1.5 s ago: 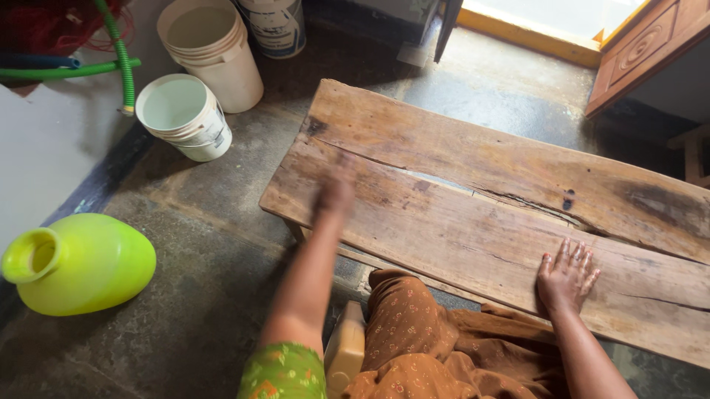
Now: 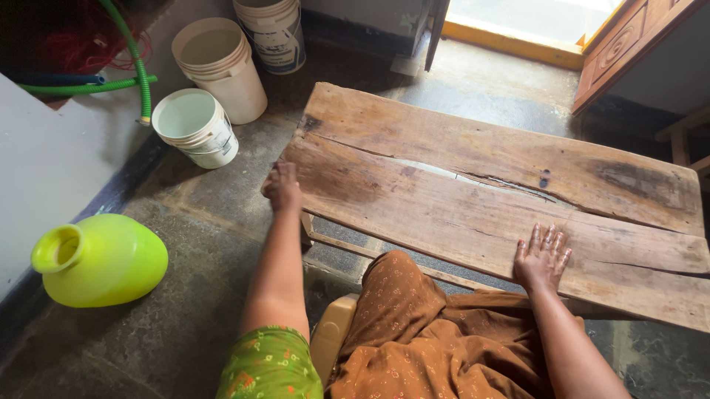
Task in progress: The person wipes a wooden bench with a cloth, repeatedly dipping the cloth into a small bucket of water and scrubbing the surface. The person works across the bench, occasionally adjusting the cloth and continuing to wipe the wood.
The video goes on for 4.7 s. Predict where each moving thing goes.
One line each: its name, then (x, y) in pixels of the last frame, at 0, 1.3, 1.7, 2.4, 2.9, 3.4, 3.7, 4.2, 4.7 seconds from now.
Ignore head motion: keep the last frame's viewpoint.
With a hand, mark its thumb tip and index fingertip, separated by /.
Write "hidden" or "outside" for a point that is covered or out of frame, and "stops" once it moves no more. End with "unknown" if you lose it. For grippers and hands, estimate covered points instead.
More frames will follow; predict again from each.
dark maroon patterned cloth: (277, 173) (428, 229) (482, 254) (474, 231) (469, 221) (445, 195) (441, 193) (384, 161) (553, 226)
left hand: (300, 175)/(291, 171) (427, 243)/(430, 227) (464, 238)/(462, 237) (452, 212)/(451, 215) (433, 194)/(431, 200) (426, 190)/(412, 185) (407, 176)/(388, 165) (384, 166)/(380, 159) (345, 177)/(340, 175)
right hand: (521, 239)/(540, 221) (476, 258)/(503, 238) (493, 264)/(488, 253) (498, 246)/(499, 235) (504, 236)/(507, 231) (523, 180)/(519, 175) (466, 195)/(474, 186) (378, 196)/(380, 172) (541, 244)/(545, 226)

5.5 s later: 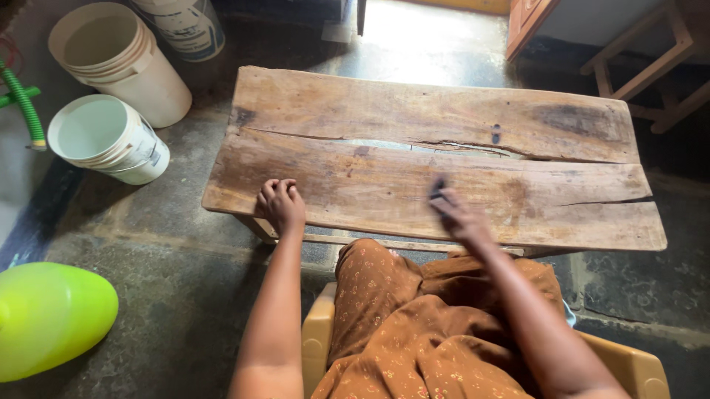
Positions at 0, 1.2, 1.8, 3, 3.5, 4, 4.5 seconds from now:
dark maroon patterned cloth: (439, 191) (551, 188) (509, 218) (559, 178) (482, 188) (609, 179) (584, 177)
left hand: (296, 190)/(294, 185) (296, 191)/(290, 183) (407, 225)/(392, 197) (404, 216)/(388, 187) (404, 212)/(386, 183) stops
right hand: (443, 221)/(435, 203) (534, 207)/(542, 187) (508, 244)/(502, 218) (537, 191)/(556, 173) (465, 207)/(480, 188) (581, 185)/(604, 175) (550, 186)/(577, 176)

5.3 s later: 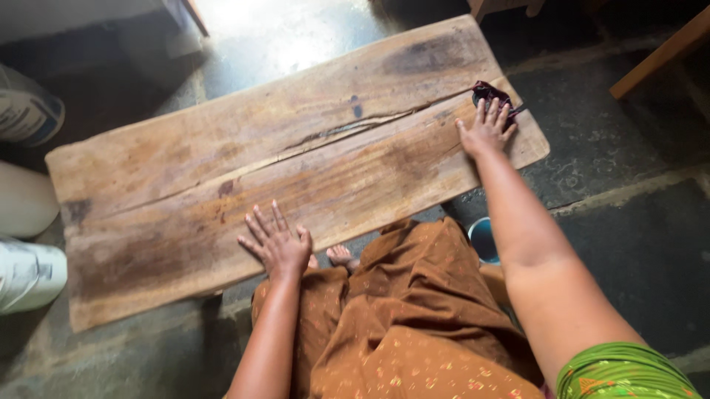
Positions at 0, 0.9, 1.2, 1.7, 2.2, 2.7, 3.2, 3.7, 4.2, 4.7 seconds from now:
dark maroon patterned cloth: (490, 99) (525, 126) (514, 152) (368, 211) (385, 167) (396, 124) (347, 152) (471, 100) (397, 147) (344, 202)
left hand: (299, 227)/(270, 202) (298, 228)/(270, 204) (297, 233)/(270, 208) (296, 232)/(269, 210) (298, 226)/(268, 206) (298, 225)/(269, 206) (298, 225)/(267, 207) (300, 227)/(270, 208) (298, 227)/(269, 206) (320, 229)/(292, 204)
right hand: (458, 118)/(484, 95) (499, 135)/(520, 120) (469, 152)/(507, 140) (337, 258)/(358, 215) (349, 198)/(378, 164) (385, 151)/(389, 127) (330, 188)/(335, 160) (451, 115)/(466, 98) (367, 171)/(388, 147) (407, 159)/(421, 140)

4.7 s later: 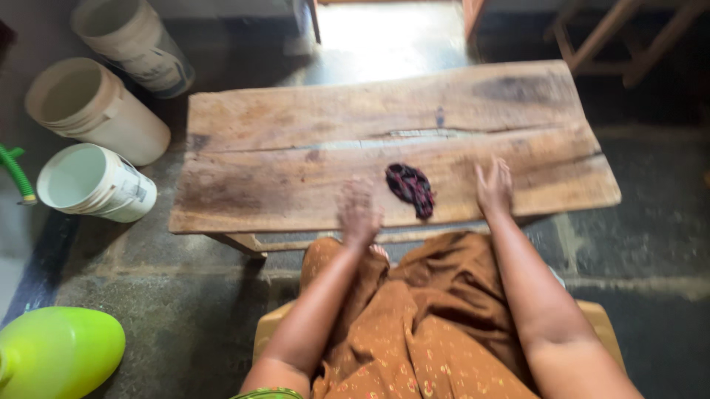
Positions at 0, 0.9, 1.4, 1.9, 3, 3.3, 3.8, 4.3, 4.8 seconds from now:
dark maroon patterned cloth: (409, 188) (328, 156) (407, 159) (247, 186) (210, 172) (190, 203) (282, 199) (403, 200) (308, 206)
left hand: (381, 207)/(365, 178) (352, 159)/(330, 142) (419, 176)/(423, 156) (274, 177)/(251, 168) (228, 175)/(215, 159) (212, 210)/(198, 193) (306, 203)/(287, 185) (419, 220)/(410, 192) (331, 207)/(314, 187)

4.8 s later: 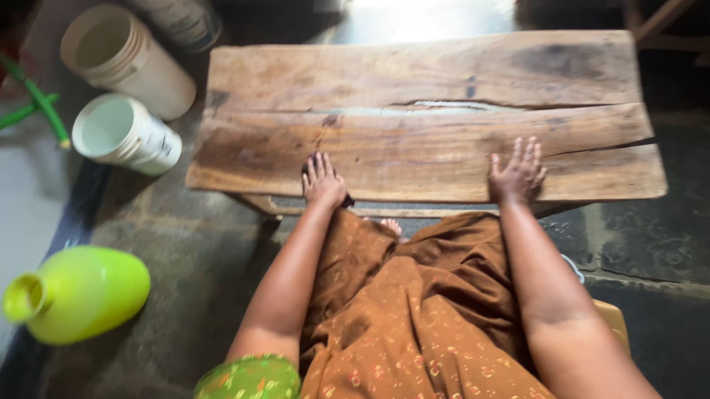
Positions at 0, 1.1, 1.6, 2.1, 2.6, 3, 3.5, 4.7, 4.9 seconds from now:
dark maroon patterned cloth: (316, 171) (504, 52) (480, 74) (486, 68) (392, 70) (524, 37) (444, 61) (599, 72) (502, 71)
left hand: (339, 174)/(324, 152) (420, 176)/(413, 154) (421, 182)/(417, 159) (422, 182)/(419, 159) (420, 180)/(417, 159) (419, 181)/(417, 158) stops
right hand: (497, 153)/(524, 136) (508, 67)/(510, 57) (475, 82)/(482, 78) (529, 38)/(534, 32) (381, 97)/(389, 74) (518, 60)/(522, 48) (445, 83)/(450, 69) (577, 99)/(586, 90) (501, 99)/(499, 100)

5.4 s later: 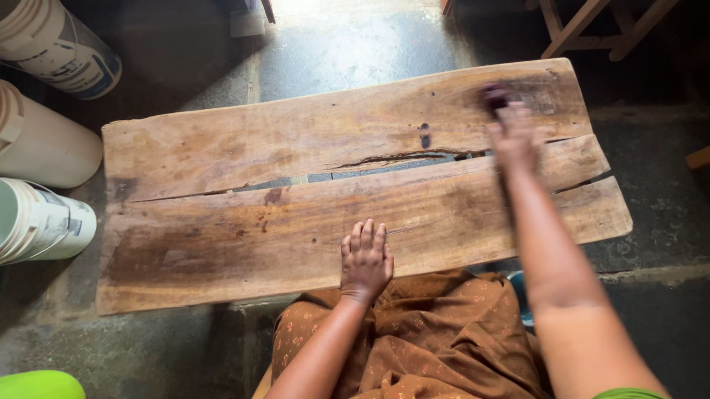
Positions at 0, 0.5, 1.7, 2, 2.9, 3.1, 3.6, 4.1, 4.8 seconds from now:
dark maroon patterned cloth: (495, 98) (402, 93) (534, 103) (351, 146) (355, 133) (375, 107) (266, 114) (423, 96) (266, 128)
left hand: (385, 251)/(379, 225) (385, 250)/(380, 224) (388, 247)/(381, 221) (393, 248)/(385, 223) (391, 155)/(363, 131) (390, 134)/(381, 110) (293, 125)/(262, 104) (439, 126)/(426, 96) (309, 147)/(291, 129)
right hand: (489, 124)/(496, 110) (397, 122)/(400, 104) (512, 129)/(519, 115) (366, 157)/(363, 139) (437, 190)/(442, 177) (438, 190)/(442, 176) stops

